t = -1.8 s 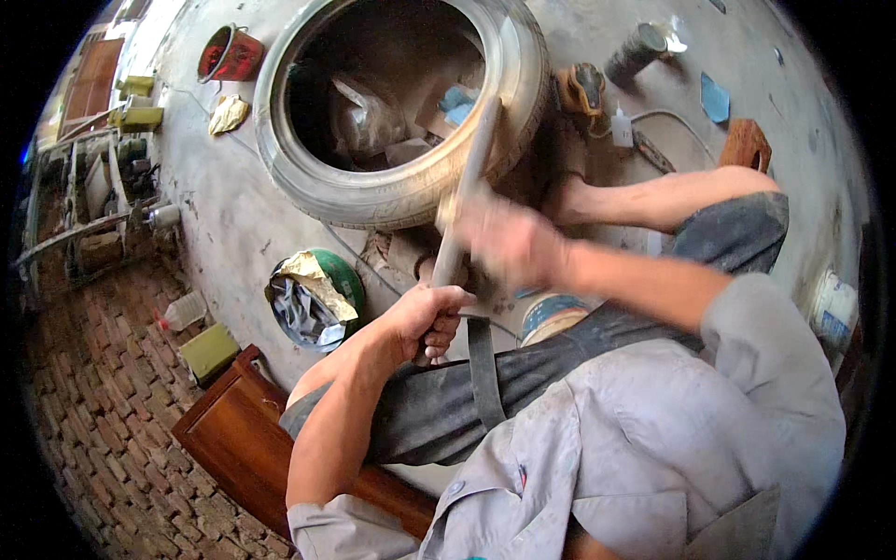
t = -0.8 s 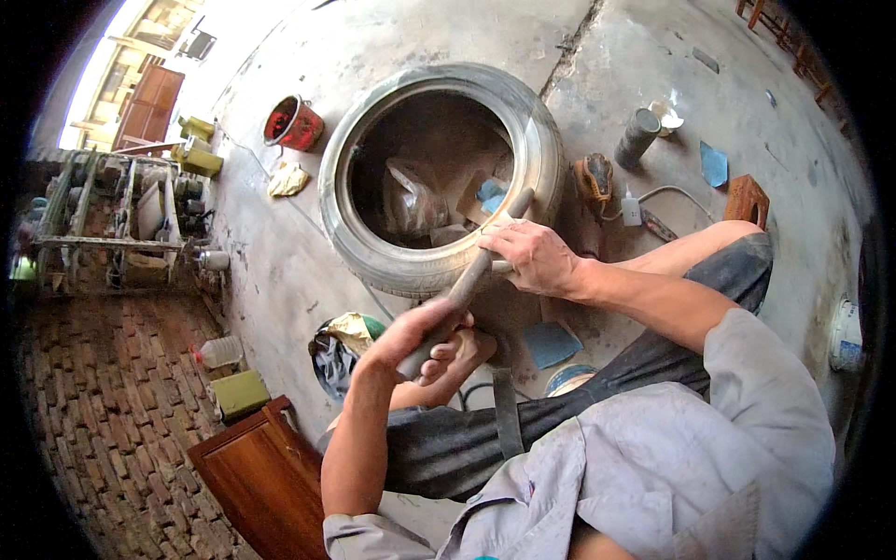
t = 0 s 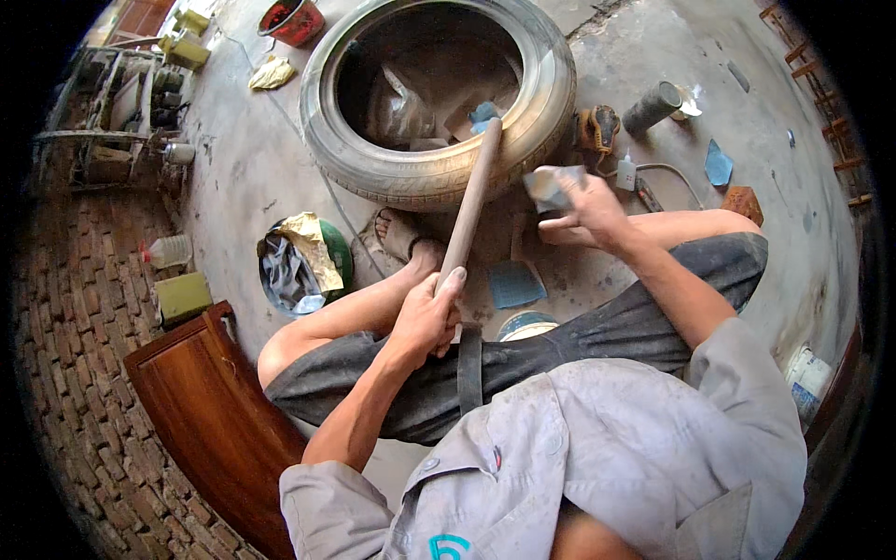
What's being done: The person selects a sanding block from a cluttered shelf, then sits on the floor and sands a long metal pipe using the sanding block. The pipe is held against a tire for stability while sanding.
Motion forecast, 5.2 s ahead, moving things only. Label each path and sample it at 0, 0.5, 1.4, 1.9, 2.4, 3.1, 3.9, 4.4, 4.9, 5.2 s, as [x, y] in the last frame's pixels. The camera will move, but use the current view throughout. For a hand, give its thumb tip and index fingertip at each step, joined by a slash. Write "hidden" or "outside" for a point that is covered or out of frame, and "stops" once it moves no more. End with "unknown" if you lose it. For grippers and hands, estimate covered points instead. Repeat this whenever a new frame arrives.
long gray-brown rod: [466, 224] [471, 232] [470, 240] [471, 241] [476, 234] [480, 234] [483, 233] [487, 226] [485, 240] [488, 231]
folded blue and cream sandpaper: [554, 188] [507, 157] [481, 199] [477, 217] [511, 143] [476, 256] [509, 147] [478, 249] [488, 204] [481, 243]
left hand: [462, 271]/[460, 295] [454, 286]/[450, 317] [464, 297]/[446, 311] [468, 301]/[449, 310] [471, 296]/[449, 308] [471, 301]/[446, 313] [480, 300]/[467, 295] [482, 302]/[465, 302] [481, 304]/[461, 309] [480, 305]/[460, 310]
right hand: [556, 171]/[538, 177] [521, 182]/[491, 153] [500, 221]/[482, 193] [503, 224]/[479, 200] [520, 169]/[497, 143] [496, 247]/[469, 223] [519, 182]/[495, 156] [501, 253]/[478, 231] [512, 215]/[487, 195] [506, 237]/[482, 216]

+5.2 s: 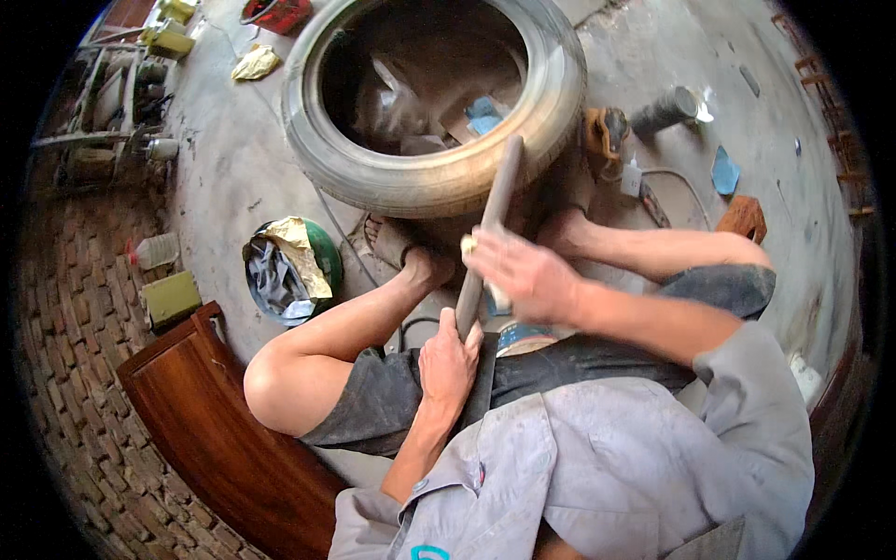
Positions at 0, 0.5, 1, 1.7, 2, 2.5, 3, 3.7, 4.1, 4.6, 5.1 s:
folded blue and cream sandpaper: [477, 260] [513, 154] [499, 201] [514, 143] [506, 173] [480, 261] [529, 162] [515, 151] [503, 198] [517, 193] [507, 281]
left hand: [474, 322]/[453, 327] [475, 323]/[453, 326] [475, 322]/[454, 324] [480, 318]/[462, 324] [480, 320]/[462, 325] [469, 308]/[463, 327] [478, 305]/[464, 311] [482, 301]/[461, 309] [481, 299]/[460, 305] [480, 298]/[458, 278] [480, 301]/[464, 270]
right hand: [504, 254]/[479, 231] [519, 196]/[500, 166] [510, 227]/[490, 199] [518, 185]/[499, 156] [513, 205]/[494, 174] [500, 256]/[476, 234] [544, 146]/[537, 148] [538, 162]/[536, 152] [530, 211]/[520, 202] [527, 182]/[509, 178] [520, 261]/[498, 273]

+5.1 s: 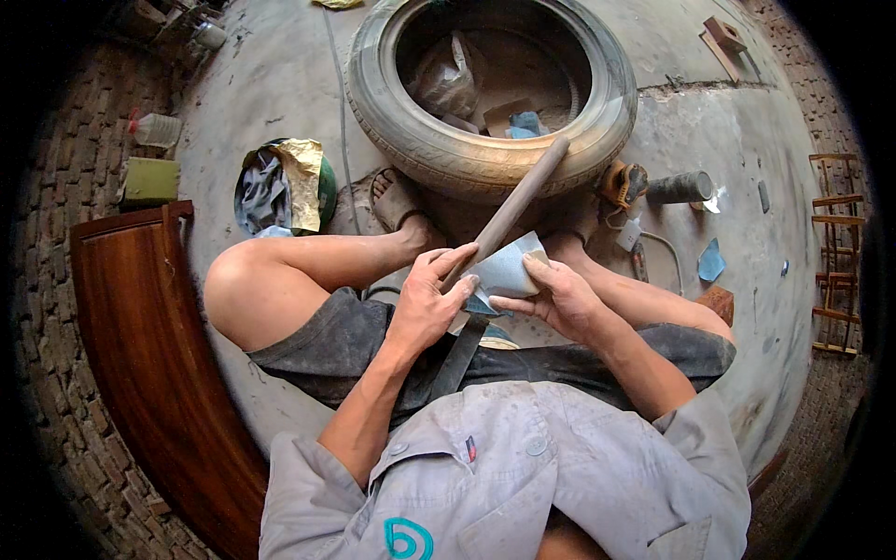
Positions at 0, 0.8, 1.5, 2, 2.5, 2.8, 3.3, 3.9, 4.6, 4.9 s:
folded blue and cream sandpaper: [505, 270] [542, 164] [552, 171] [510, 223] [545, 173] [503, 234] [555, 155] [557, 156] [503, 220] [493, 250]
left hand: [473, 280]/[468, 247] [471, 274]/[458, 259] [468, 281]/[455, 268] [467, 278]/[454, 267] [465, 282]/[453, 269] [466, 285]/[451, 269] [466, 288]/[449, 265] [472, 287]/[453, 260] [469, 292]/[449, 269] [474, 289]/[454, 281]
right hand: [526, 254]/[498, 262] [551, 219]/[534, 179] [545, 217]/[530, 171] [529, 243]/[508, 206] [549, 199]/[535, 164] [522, 241]/[502, 209] [551, 189]/[540, 162] [553, 190]/[543, 159] [521, 240]/[503, 210] [512, 251]/[496, 218]

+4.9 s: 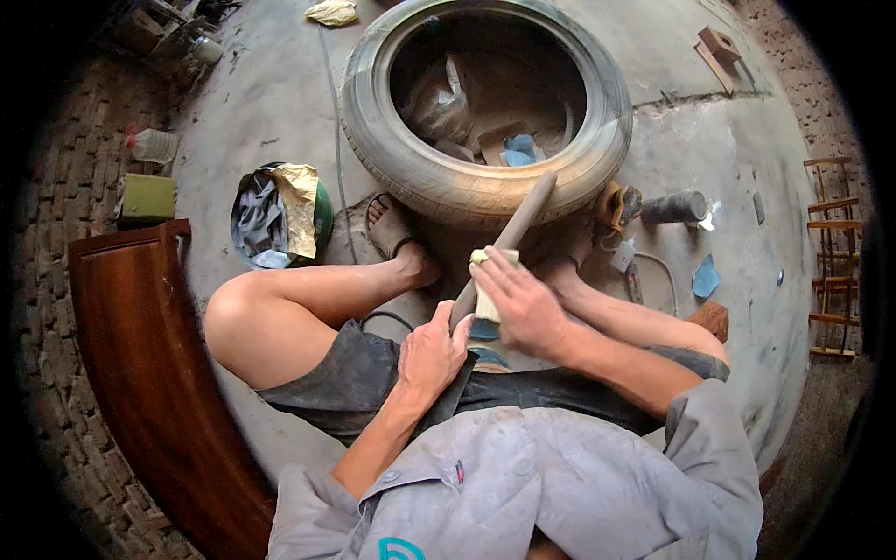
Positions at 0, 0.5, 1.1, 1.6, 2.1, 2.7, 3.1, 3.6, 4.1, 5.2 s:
long gray-brown rod: [497, 248] [500, 255] [491, 254] [493, 259] [495, 256] [487, 264] [490, 259] [487, 260] [483, 263] [469, 283]
folded blue and cream sandpaper: [490, 280] [547, 181] [480, 290] [537, 187] [535, 179] [503, 226] [492, 249] [500, 242] [530, 168] [509, 183]
left hand: [470, 318]/[451, 309] [470, 317]/[454, 321] [461, 312]/[453, 324] [461, 309]/[459, 329] [463, 309]/[459, 329] [464, 317]/[455, 313] [466, 315]/[464, 333] [464, 316]/[465, 332] [454, 311]/[468, 336] [435, 314]/[461, 347]
right hand: [509, 280]/[492, 248] [535, 224]/[527, 194] [493, 296]/[478, 265] [526, 231]/[516, 203] [533, 197]/[532, 162] [512, 241]/[505, 210] [506, 266]/[494, 228] [506, 264]/[494, 231] [516, 206]/[514, 179] [497, 237]/[492, 201]

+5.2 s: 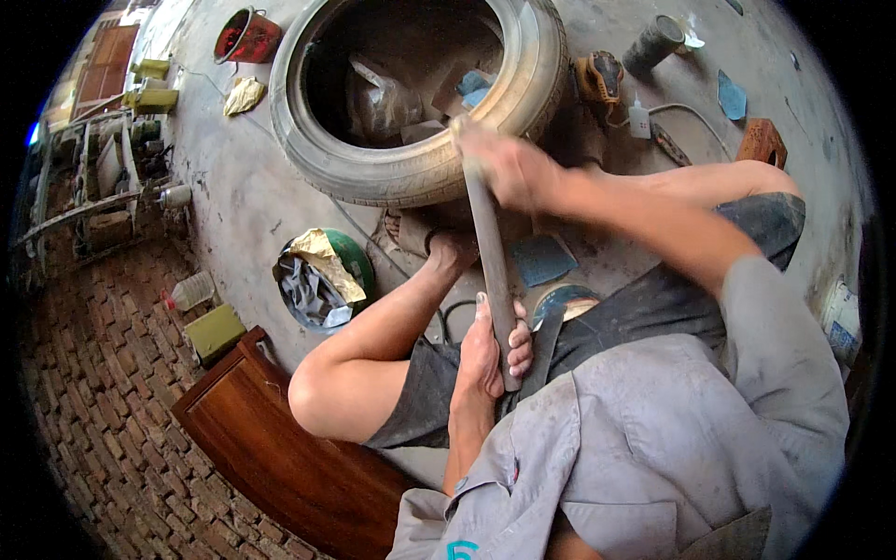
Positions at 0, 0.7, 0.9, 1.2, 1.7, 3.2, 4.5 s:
long gray-brown rod: [491, 249] [488, 222] [496, 209] [487, 201] [545, 214] [519, 178] [462, 226]
folded blue and cream sandpaper: [463, 139] [506, 147] [521, 156] [518, 157] [536, 167] [503, 129] [457, 280]
left hand: [478, 296]/[519, 311] [490, 288]/[513, 301] [502, 284]/[511, 300] [491, 287]/[498, 301] [544, 294]/[537, 303] [538, 265]/[512, 267] [444, 296]/[459, 314]
right hand: [489, 192]/[461, 165] [504, 149]/[493, 140] [525, 141]/[499, 151] [554, 121]/[500, 140] [536, 129]/[534, 153] [493, 136]/[509, 105] [484, 287]/[445, 261]

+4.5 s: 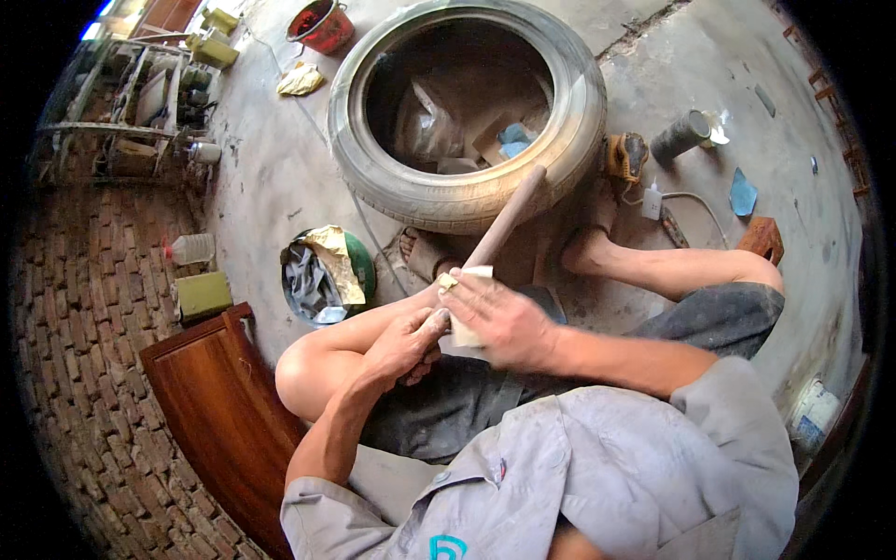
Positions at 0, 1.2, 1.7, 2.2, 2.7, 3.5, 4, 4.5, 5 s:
folded blue and cream sandpaper: [465, 300] [502, 230] [542, 181] [467, 301] [513, 202] [538, 167] [526, 182] [536, 166] [485, 239]
left hand: [451, 310]/[457, 331] [454, 320]/[445, 340] [456, 314]/[451, 331] [451, 317]/[443, 327] [457, 318]/[444, 307] [459, 319]/[440, 301] [459, 322]/[440, 299] [459, 317]/[442, 311] [463, 318]/[444, 318]
right hand: [487, 313]/[460, 280] [516, 261]/[494, 233] [533, 229]/[518, 201] [488, 295]/[465, 266] [515, 249]/[494, 224] [531, 213]/[515, 186] [528, 220]/[514, 197] [530, 201]/[518, 174] [504, 257]/[489, 231]

